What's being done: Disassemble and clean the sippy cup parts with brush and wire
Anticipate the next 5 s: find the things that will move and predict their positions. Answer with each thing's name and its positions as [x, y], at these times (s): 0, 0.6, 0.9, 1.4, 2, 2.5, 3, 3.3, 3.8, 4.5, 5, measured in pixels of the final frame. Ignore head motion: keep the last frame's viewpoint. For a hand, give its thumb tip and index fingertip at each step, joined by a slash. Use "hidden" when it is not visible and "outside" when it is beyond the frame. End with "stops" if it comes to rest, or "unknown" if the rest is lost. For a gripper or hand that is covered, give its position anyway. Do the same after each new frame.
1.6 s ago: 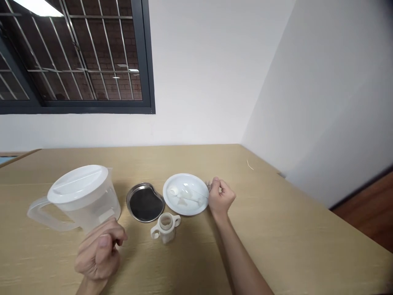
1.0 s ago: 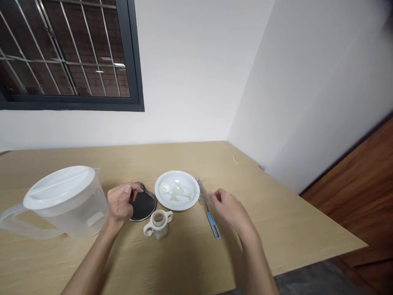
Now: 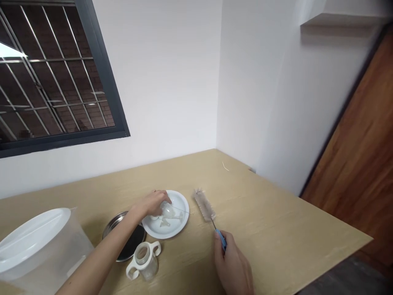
bottle brush with blue handle: [212, 220] [212, 220] [212, 221] [212, 220] [162, 190] [154, 208] [158, 207] [161, 202] stops
clear plastic cup cap: [166, 208] [168, 207] [166, 206] [159, 206] [134, 207] [122, 216] [125, 212] [120, 211] stops
left hand: [159, 211]/[171, 205] [161, 209]/[170, 207] [161, 212]/[165, 205] [156, 212]/[156, 200] [135, 213]/[128, 201] [128, 216]/[118, 206] [128, 217]/[116, 210] [121, 215]/[119, 207] [120, 213]/[121, 207] [122, 214]/[117, 210] [122, 215]/[116, 209]
right hand: [217, 236]/[217, 239] [219, 235]/[217, 238] [218, 235]/[217, 239] [219, 235]/[218, 237] [171, 200]/[172, 202] [166, 212]/[167, 214] [167, 213]/[169, 216] [171, 208]/[173, 213] [169, 213]/[171, 216] [168, 213]/[170, 215] [170, 211]/[171, 213]

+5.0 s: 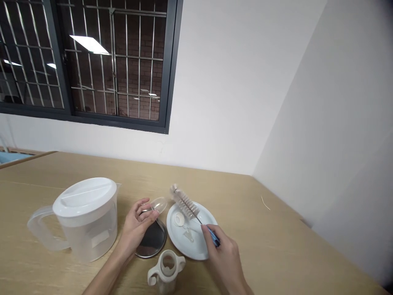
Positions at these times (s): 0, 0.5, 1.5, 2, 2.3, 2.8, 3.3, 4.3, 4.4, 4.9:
bottle brush with blue handle: [196, 216] [200, 215] [193, 222] [199, 215] [195, 219] [193, 220] [192, 222] [191, 218] [191, 217] [190, 227]
left hand: [158, 210]/[148, 200] [157, 212]/[150, 199] [159, 210]/[154, 205] [161, 215]/[155, 202] [161, 215]/[155, 200] [158, 213]/[150, 197] [156, 211]/[147, 199] [156, 213]/[144, 201] [156, 214]/[145, 201] [151, 218]/[153, 202]

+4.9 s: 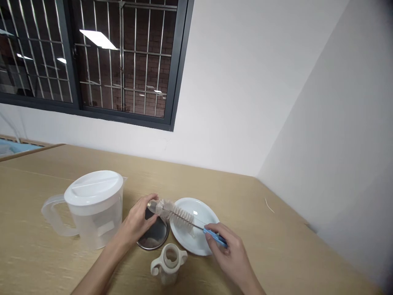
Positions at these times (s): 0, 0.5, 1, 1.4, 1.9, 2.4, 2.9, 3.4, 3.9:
bottle brush with blue handle: [192, 224] [192, 228] [194, 228] [192, 230] [195, 227] [193, 231] [190, 232] [189, 230] [187, 228]
clear plastic cup cap: [156, 206] [159, 211] [162, 213] [163, 218] [159, 213] [165, 219] [162, 217] stops
left hand: [154, 213]/[156, 197] [157, 218]/[160, 201] [158, 220]/[164, 205] [158, 223]/[168, 210] [157, 218]/[161, 205] [160, 225]/[168, 210] [157, 224]/[165, 209] stops
right hand: [208, 233]/[205, 230] [205, 237]/[203, 233] [206, 236]/[204, 236] [204, 236]/[202, 237] [207, 236]/[206, 235] [207, 237]/[204, 241] [203, 237]/[201, 243] [203, 237]/[201, 242] [203, 238]/[201, 235]

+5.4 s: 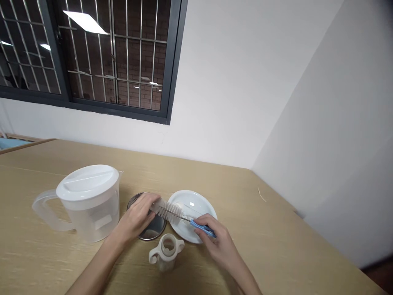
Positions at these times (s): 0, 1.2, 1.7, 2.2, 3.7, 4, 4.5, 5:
bottle brush with blue handle: [181, 217] [187, 219] [185, 212] [183, 209] [184, 209] [185, 212] [187, 211] [193, 207]
right hand: [199, 226]/[195, 224] [204, 220]/[203, 226] [206, 220]/[207, 212] [213, 217]/[209, 214] [212, 215]/[209, 210] [213, 213]/[213, 227] [216, 211]/[215, 225] [224, 208]/[219, 219]

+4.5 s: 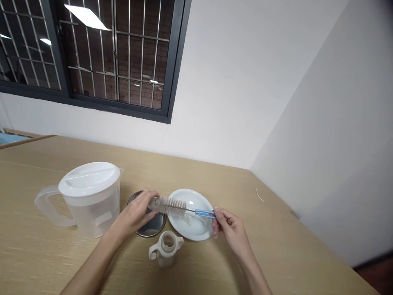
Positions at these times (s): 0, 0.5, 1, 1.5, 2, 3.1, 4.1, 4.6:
bottle brush with blue handle: [186, 209] [192, 206] [203, 197] [205, 196] [212, 193] [224, 193] [197, 191] [188, 197]
clear plastic cup cap: [155, 203] [153, 201] [148, 200] [144, 202] hidden [142, 199] hidden hidden
small white round lid piece: hidden hidden [178, 205] [178, 205] [178, 205] [178, 205] [155, 191] [148, 191]
left hand: [153, 210]/[159, 198] [153, 208]/[156, 195] [149, 203]/[151, 191] [142, 205]/[145, 193] [148, 194]/[146, 200] [172, 212]/[181, 203] [158, 198]/[154, 186] [152, 198]/[148, 187]
right hand: [215, 210]/[214, 224] [223, 208]/[218, 217] [231, 205]/[227, 211] [235, 205]/[230, 211] [240, 205]/[235, 210] [253, 207]/[241, 212] [229, 206]/[218, 203] [218, 209]/[210, 206]

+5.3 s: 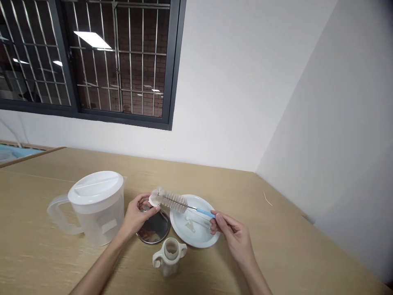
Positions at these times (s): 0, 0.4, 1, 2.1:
bottle brush with blue handle: [186, 206] [188, 205] [190, 204] [194, 201]

